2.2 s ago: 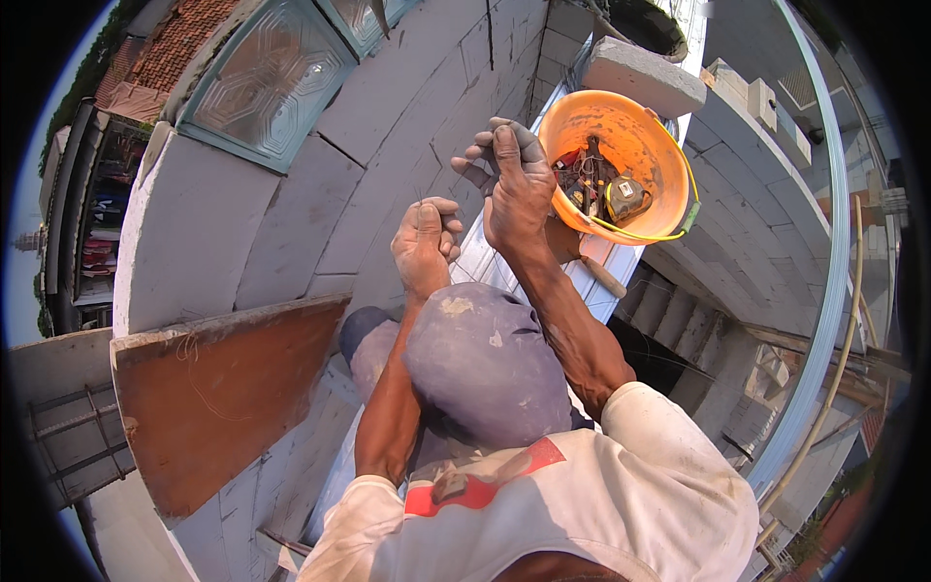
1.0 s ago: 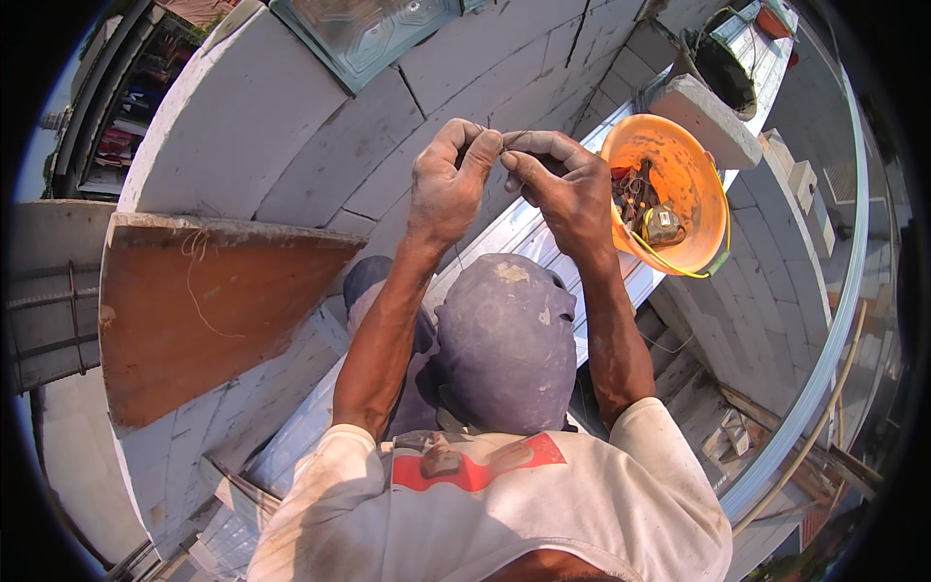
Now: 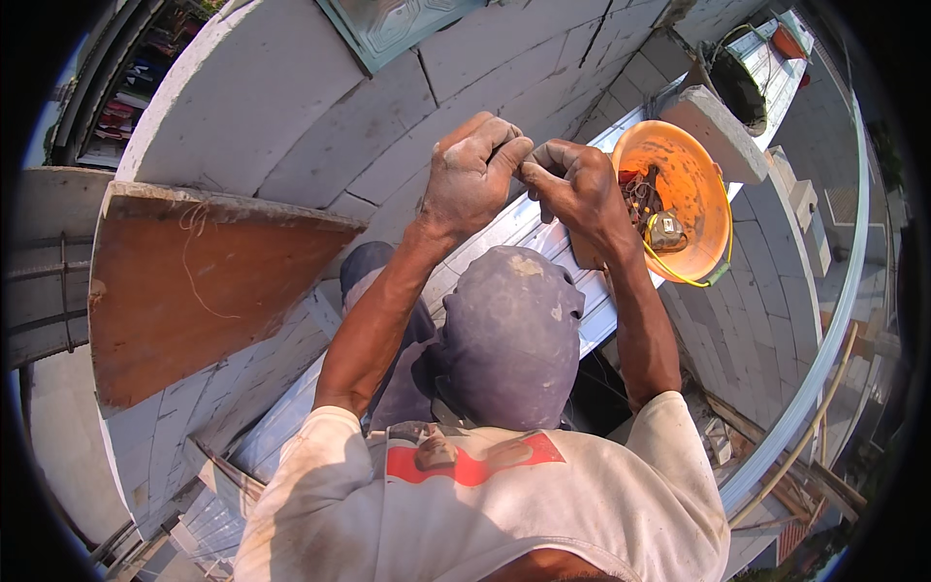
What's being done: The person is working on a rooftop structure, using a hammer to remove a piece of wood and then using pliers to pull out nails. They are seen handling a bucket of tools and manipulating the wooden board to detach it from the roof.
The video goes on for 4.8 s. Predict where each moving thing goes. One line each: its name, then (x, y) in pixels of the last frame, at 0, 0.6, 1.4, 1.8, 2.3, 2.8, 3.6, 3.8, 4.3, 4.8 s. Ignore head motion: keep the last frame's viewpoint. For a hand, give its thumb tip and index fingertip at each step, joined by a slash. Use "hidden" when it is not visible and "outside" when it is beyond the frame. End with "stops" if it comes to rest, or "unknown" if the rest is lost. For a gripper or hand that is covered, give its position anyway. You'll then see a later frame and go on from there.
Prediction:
thin metal tie wire: (524, 160) (511, 156) (515, 173) (513, 168) (503, 166) (519, 176) (517, 198) (519, 198) stops
left hand: (526, 144)/(520, 151) (497, 136)/(505, 153) (518, 150)/(512, 164) (500, 147)/(501, 158) (498, 150)/(502, 164) (516, 184)/(507, 168) (509, 198)/(509, 190) (509, 198)/(508, 193) (518, 196)/(511, 201) (512, 196)/(512, 191)
right hand: (527, 170)/(530, 178) (515, 169)/(517, 152) (524, 183)/(540, 138) (523, 170)/(545, 137) (528, 184)/(510, 166) (526, 192)/(521, 149) (524, 207)/(527, 202) (522, 210)/(530, 216) (534, 206)/(537, 191) (528, 193)/(530, 197)

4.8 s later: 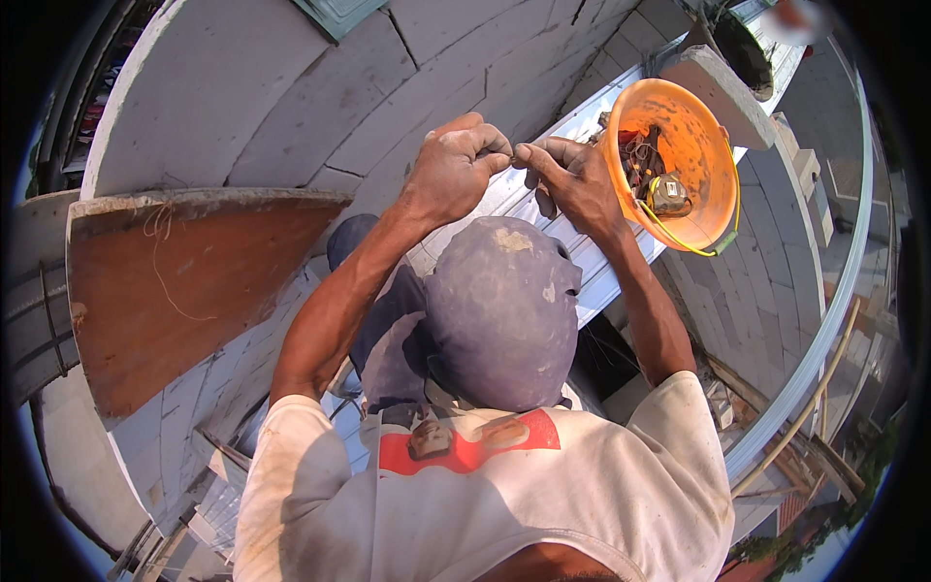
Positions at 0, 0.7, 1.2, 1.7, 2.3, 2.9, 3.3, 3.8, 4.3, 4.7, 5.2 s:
thin metal tie wire: (514, 157) (523, 146) (524, 140) (479, 92) (193, 252) (116, 347) (133, 307) (120, 321) (81, 276) (36, 254) hidden
left hand: (501, 161)/(501, 155) (503, 141)/(510, 140) (512, 145)/(513, 142) (468, 100)/(466, 96) (198, 360)/(199, 338) (131, 401)/(111, 398) (129, 376)/(117, 378) (133, 405)/(136, 400) (101, 464)/(83, 458) (65, 409)/(59, 405) (43, 343)/(28, 340)
right hand: (519, 157)/(522, 161) (532, 151)/(528, 157) (537, 142)/(537, 146) (526, 85)/(511, 63) unknown

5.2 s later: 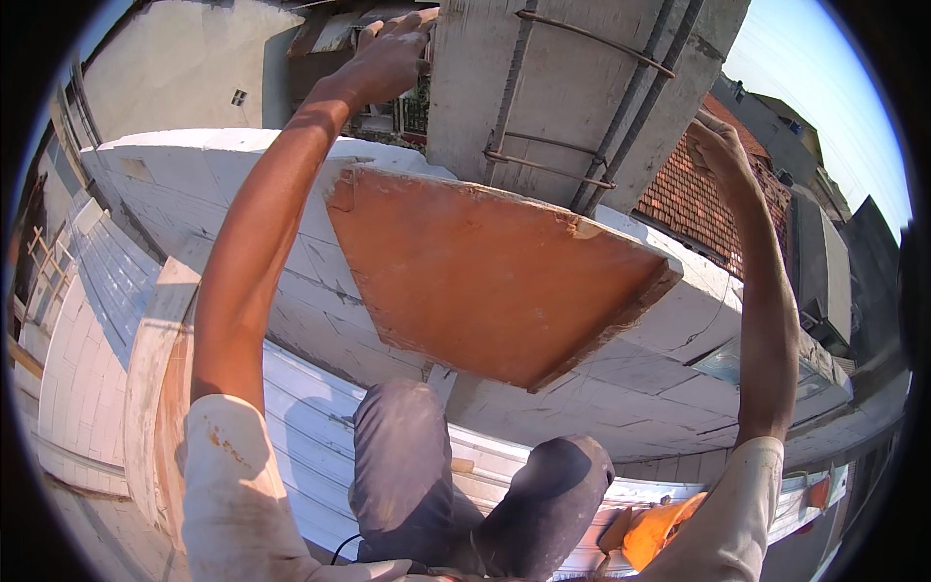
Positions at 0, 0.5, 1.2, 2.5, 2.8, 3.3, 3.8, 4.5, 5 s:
thin metal tie wire: hidden hidden hidden (327, 154) (334, 151) (371, 149) (698, 266) (273, 173) (310, 192)
left hand: (418, 61)/(423, 32) (426, 91)/(448, 69) (424, 96)/(425, 99) (282, 161)/(288, 158) (269, 155)/(276, 149) (264, 154)/(273, 148) (242, 156)/(250, 149) (173, 204)/(178, 196) (213, 238)/(219, 228)
right hand: (688, 117)/(681, 126) (642, 138)/(635, 139) (610, 171)/(603, 169) (674, 234)/(669, 211) (710, 273)/(710, 271) (725, 365)/(723, 339) (725, 310)/(721, 290) (664, 223)/(654, 202) (688, 304)/(685, 291)

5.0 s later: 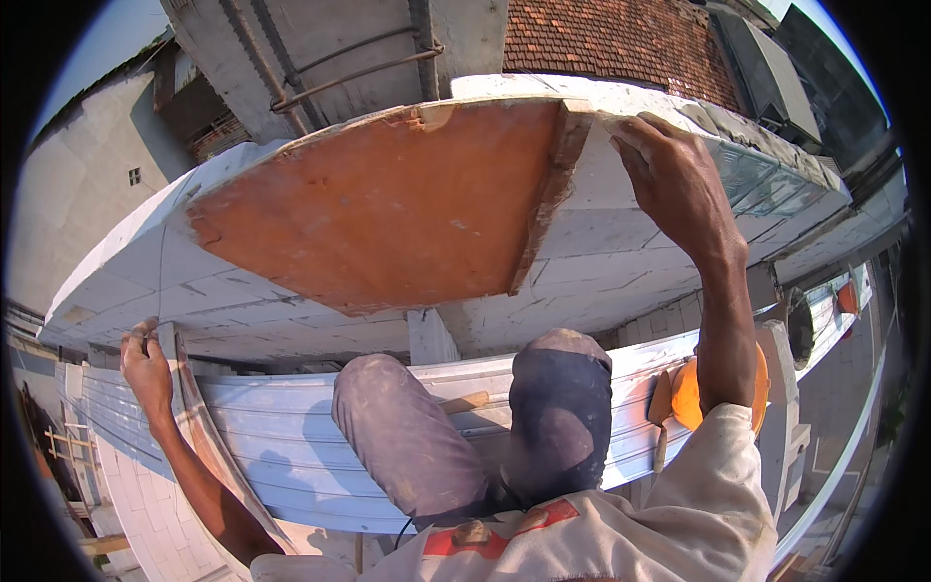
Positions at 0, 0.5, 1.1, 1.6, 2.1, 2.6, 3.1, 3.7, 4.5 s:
thin metal tie wire: (160, 262) (164, 263) (150, 275) (130, 294) (132, 292) (132, 285) (148, 278) (487, 383) (570, 155)
left hand: (148, 335)/(148, 321) (139, 334)/(139, 322) (134, 343)/(134, 331) (120, 347)/(120, 335) (120, 353)/(120, 340) (118, 351)/(118, 340) (133, 383)/(133, 370) (334, 277)/(349, 269) (553, 135)/(554, 139)
right hand: (625, 146)/(616, 131) (617, 160)/(614, 145) (602, 145)/(603, 134) (597, 133)/(600, 126) (603, 133)/(603, 129) (623, 125)/(615, 112) (593, 140)/(599, 130) (571, 145)/(591, 144) (578, 175)/(580, 151)

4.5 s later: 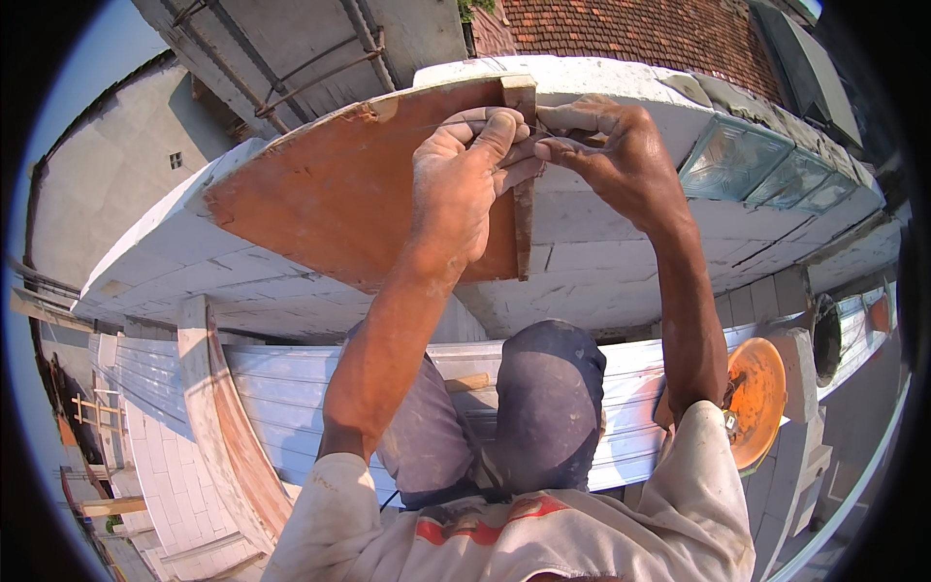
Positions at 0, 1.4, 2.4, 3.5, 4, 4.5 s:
left hand: (505, 114)/(516, 119) (501, 105)/(521, 120) (517, 104)/(523, 132) (522, 113)/(538, 134) (533, 128)/(537, 133) (531, 135)/(524, 127)
right hand: (544, 153)/(551, 130) (549, 172)/(550, 134) (517, 176)/(568, 112) (543, 184)/(567, 125) (567, 156)/(567, 134) (551, 133)/(556, 120)

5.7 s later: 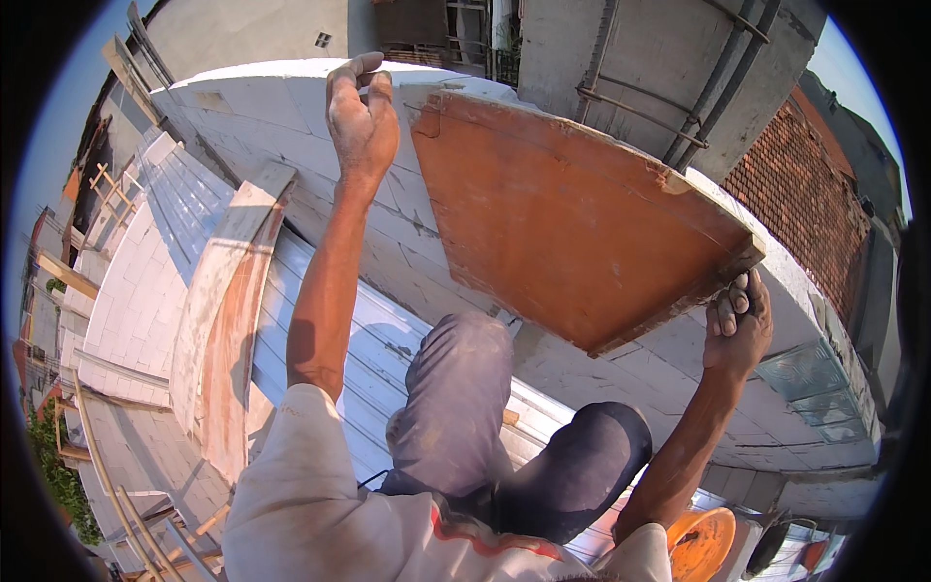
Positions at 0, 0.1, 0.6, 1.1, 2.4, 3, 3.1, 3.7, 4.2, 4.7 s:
thin metal tie wire: (410, 84) (406, 86) (458, 86) (441, 108) (438, 107) (427, 100) (428, 102) (433, 101) (428, 109) (433, 100)
left hand: (394, 69)/(383, 61) (381, 78)/(380, 76) (491, 56)/(497, 35) (508, 120)/(531, 35) (421, 106)/(431, 116) (425, 99)/(439, 111) (426, 101)/(439, 111) (423, 104)/(432, 109) (409, 116)/(420, 125) (418, 103)/(427, 115)
right hand: (759, 277)/(746, 280) (761, 277)/(747, 282) (769, 283)/(755, 288) (767, 284)/(750, 291) (672, 270)/(669, 281) (433, 87)/(460, 71) (433, 86)/(462, 72) (439, 85)/(459, 70) (461, 66)/(465, 59) (466, 77)/(463, 72)

